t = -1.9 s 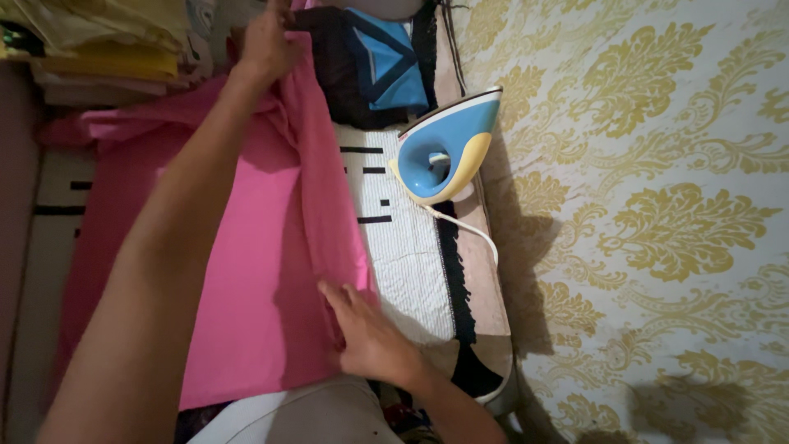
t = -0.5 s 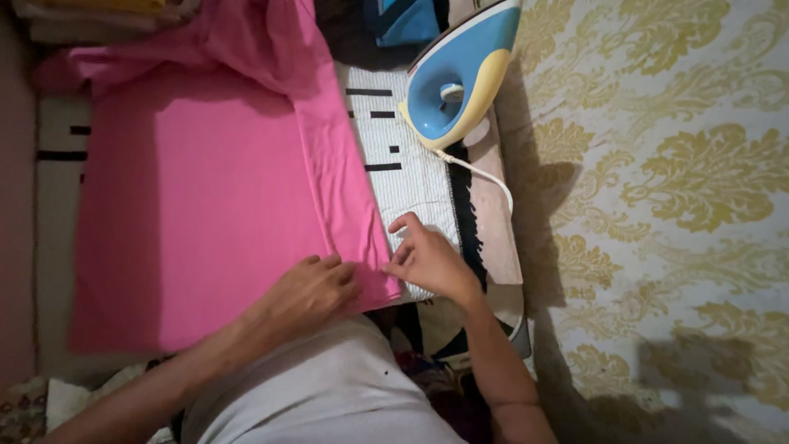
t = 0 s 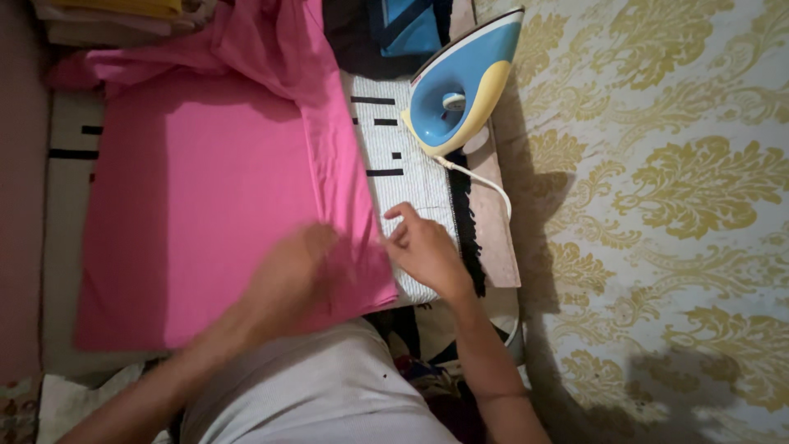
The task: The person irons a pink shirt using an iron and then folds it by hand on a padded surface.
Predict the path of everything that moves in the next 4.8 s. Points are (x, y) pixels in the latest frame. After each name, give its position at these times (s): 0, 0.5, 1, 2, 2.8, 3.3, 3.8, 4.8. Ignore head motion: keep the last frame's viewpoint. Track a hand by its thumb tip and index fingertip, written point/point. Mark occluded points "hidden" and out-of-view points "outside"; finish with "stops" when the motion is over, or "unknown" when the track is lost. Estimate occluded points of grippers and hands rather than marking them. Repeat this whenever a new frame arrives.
pink shirt: (228, 185) (225, 175) (221, 178) (225, 174) (244, 178) (253, 185) (251, 169) (247, 175)
left hand: (336, 278)/(341, 257) (329, 153)/(304, 103) (323, 182)/(292, 135) (335, 313)/(308, 252) (307, 19)/outside outside unknown
right hand: (380, 242)/(390, 219) (380, 318)/(386, 285) (384, 323)/(395, 306) (321, 289)/(325, 226) (336, 96)/(356, 84) (352, 92)/(369, 83) (361, 128)/(386, 99) (407, 200)/(443, 142)

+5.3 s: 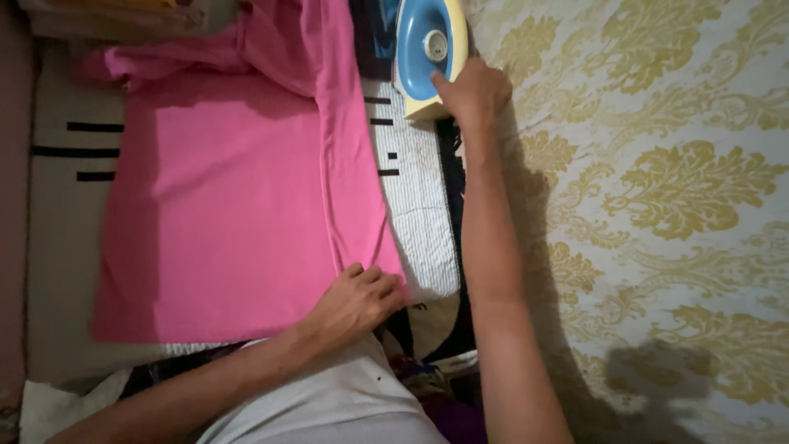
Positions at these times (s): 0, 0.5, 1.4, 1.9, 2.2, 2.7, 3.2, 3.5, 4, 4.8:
blue and yellow iron: (433, 49) (466, 60) (375, 242) (362, 164) (367, 219) (358, 143) (377, 261) (369, 143) (386, 219) (371, 152)
left hand: (385, 302)/(395, 292) (350, 257)/(329, 212) (331, 279)/(323, 245) (301, 210)/(296, 178) (304, 95)/(283, 68) (292, 83)/(273, 45) (298, 238)/(304, 202) (372, 308)/(391, 296) (374, 326)/(387, 319) (404, 320)/(407, 311)
right hand: (436, 78)/(463, 74) (475, 77)/(510, 42) (386, 262)/(397, 206) (362, 157)/(381, 110) (368, 218)/(382, 168) (359, 136)/(377, 88) (387, 265)/(397, 211) (368, 136)/(390, 90) (389, 215)/(404, 164) (367, 139)/(387, 91)

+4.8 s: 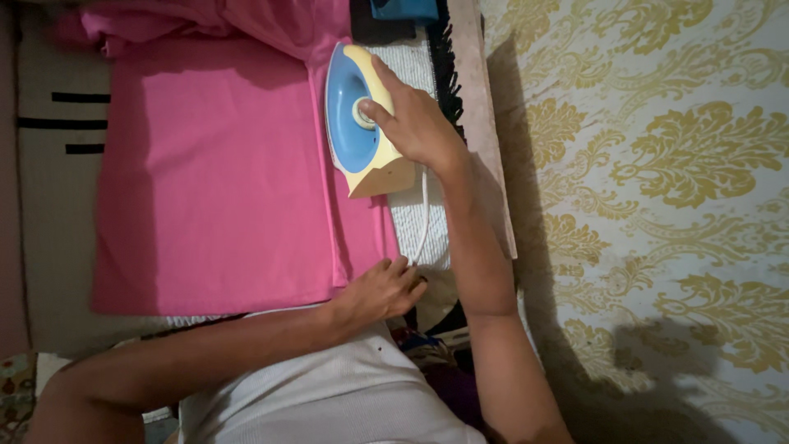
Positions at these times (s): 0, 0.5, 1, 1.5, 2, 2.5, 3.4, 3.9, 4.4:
pink shirt: (228, 142) (221, 142) (232, 145) (223, 149) (225, 155) (215, 154) (203, 156) (214, 152) (207, 154)
blue and yellow iron: (364, 118) (388, 242) (356, 146) (370, 240) (348, 101) (363, 205) (369, 248) (345, 99) (362, 242)
left hand: (404, 291)/(407, 282) (378, 346)/(386, 337) (328, 257)/(329, 235) (332, 286)/(330, 271) (333, 292)/(344, 275) (342, 316)/(355, 309) (326, 322)/(345, 306) (333, 311)/(332, 299) (334, 316)/(331, 298)
right hand: (357, 102)/(377, 49) (392, 249)/(400, 191) (354, 137)/(373, 85) (373, 234)/(383, 177) (345, 83)/(358, 27) (367, 194)/(378, 139) (400, 330)/(390, 212) (350, 157)/(366, 70) (414, 322)/(370, 235)

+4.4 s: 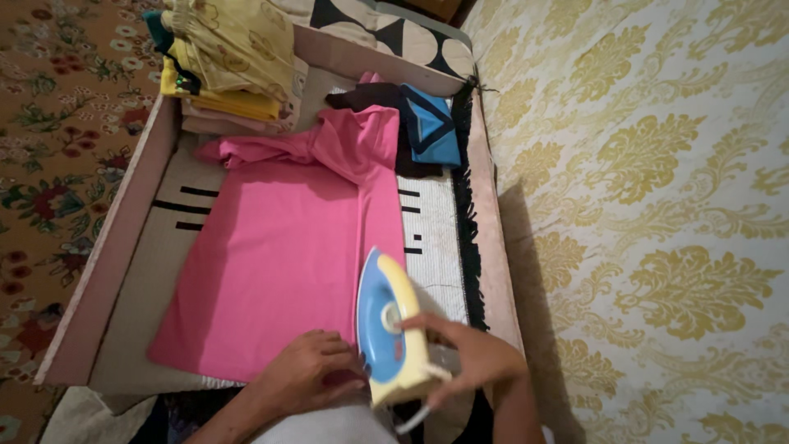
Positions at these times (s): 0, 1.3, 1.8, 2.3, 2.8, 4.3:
blue and yellow iron: (392, 323) (394, 309) (391, 243) (396, 288) (399, 248) (399, 216)
left hand: (358, 391)/(357, 374) (346, 353)/(358, 314) (350, 353)/(358, 335) (361, 375)/(361, 354) (384, 380)/(412, 375) (413, 359)/(423, 338)
right hand: (430, 402)/(398, 319) (415, 372)/(412, 278) (399, 292)/(415, 219) (416, 340)/(413, 257) (413, 291)/(424, 230) (407, 250)/(419, 196)

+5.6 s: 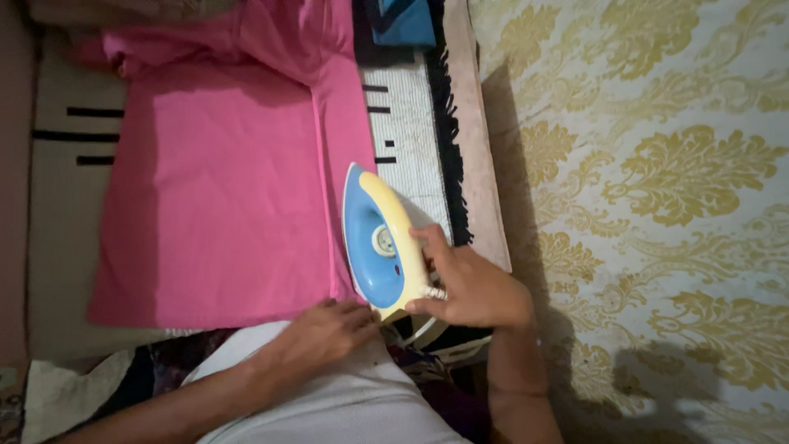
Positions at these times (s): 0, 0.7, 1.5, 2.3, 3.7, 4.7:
blue and yellow iron: (383, 243) (355, 146) (367, 173) (453, 83) (448, 64) (448, 64)
left hand: (353, 340)/(375, 326) (349, 312)/(362, 298) (340, 316)/(352, 301) (244, 272)/(256, 238) (275, 33)/outside (337, 227)/(333, 180)
right hand: (407, 303)/(413, 227) (369, 195)/(379, 113) (395, 179)/(410, 125) (402, 143)/(425, 121) (334, 64)/(366, 29) (385, 257)/(394, 229)

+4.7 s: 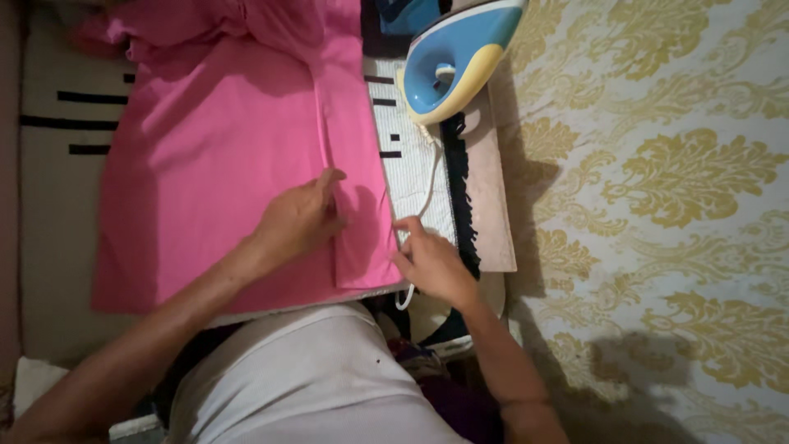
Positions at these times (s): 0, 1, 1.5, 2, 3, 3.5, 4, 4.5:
pink shirt: (240, 148) (243, 148) (263, 150) (257, 144) (240, 142) (237, 144) (234, 138) (235, 135)
left hand: (342, 222)/(338, 174) (349, 295)/(361, 273) outside outside (312, 31)/(281, 39) (292, 48)/(299, 35) (312, 69)/(327, 72) (316, 92)/(331, 74)
right hand: (390, 253)/(399, 224) (398, 241)/(403, 222) (332, 34)/outside outside outside outside outside outside

